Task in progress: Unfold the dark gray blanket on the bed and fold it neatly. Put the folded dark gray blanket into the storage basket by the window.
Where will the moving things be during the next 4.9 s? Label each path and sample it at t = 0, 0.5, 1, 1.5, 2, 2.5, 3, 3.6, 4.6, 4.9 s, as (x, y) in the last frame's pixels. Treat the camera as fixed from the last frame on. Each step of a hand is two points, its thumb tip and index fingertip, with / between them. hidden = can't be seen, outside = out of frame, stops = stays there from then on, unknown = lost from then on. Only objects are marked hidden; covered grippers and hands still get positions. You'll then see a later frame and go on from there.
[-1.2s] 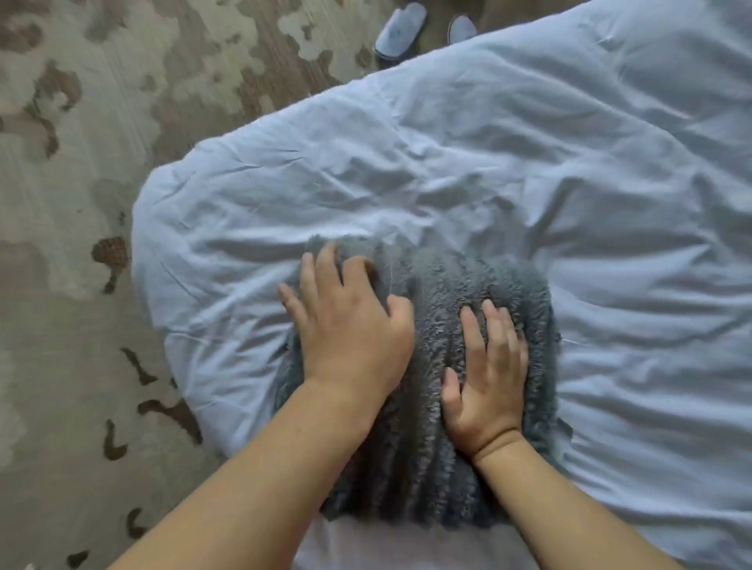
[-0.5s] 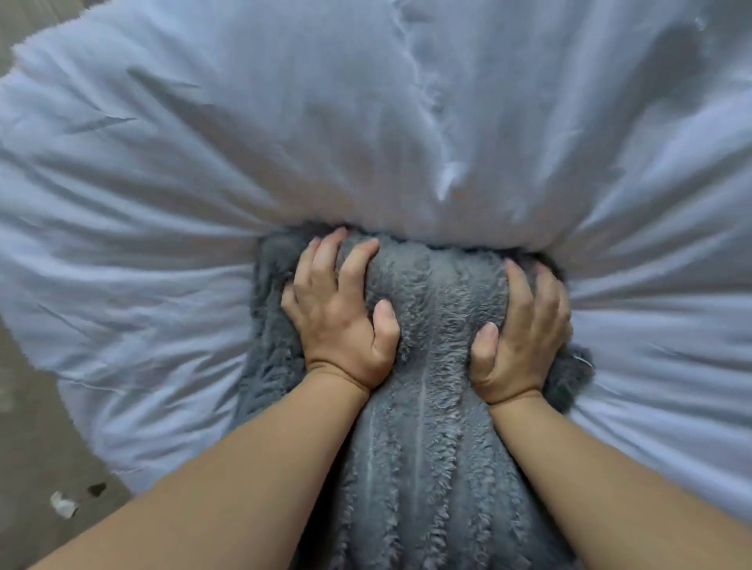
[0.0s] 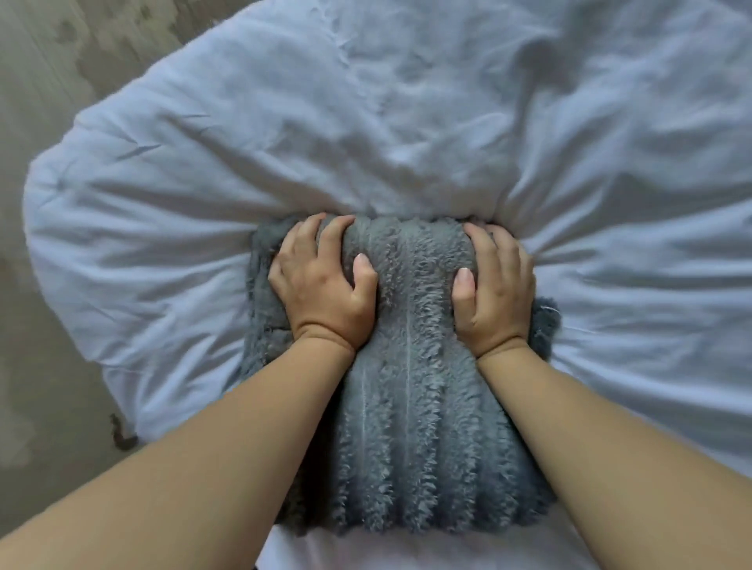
dark gray ribbed blanket: (405, 370) (406, 368) (398, 376) outside outside outside outside hidden hidden outside
left hand: (362, 254)/(346, 221) (312, 358)/(207, 293) (271, 394)/(307, 378) unknown
right hand: (460, 263)/(467, 229) (545, 326)/(607, 317) (527, 377)/(513, 417) unknown

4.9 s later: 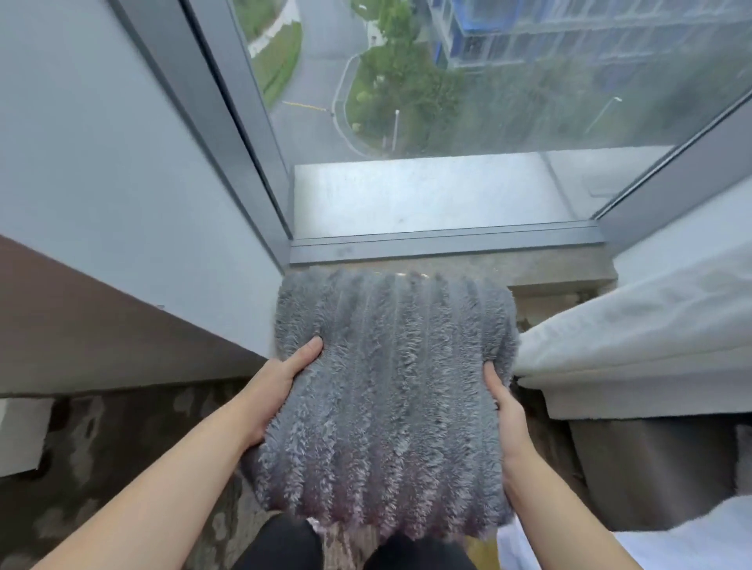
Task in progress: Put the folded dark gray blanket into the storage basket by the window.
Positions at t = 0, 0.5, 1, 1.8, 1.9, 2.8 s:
dark gray ribbed blanket: (389, 400) (380, 304) (366, 329) stops
left hand: (325, 344)/(336, 353) (350, 283)/(344, 287) (341, 311)/(337, 314) (355, 320)/(326, 333) (355, 325)/(327, 336) (364, 319)/(353, 304)
right hand: (479, 361)/(441, 369) (419, 296)/(408, 300) (405, 322)/(393, 319) (391, 336)/(403, 354) (389, 339)/(397, 355) (378, 317)/(387, 303)

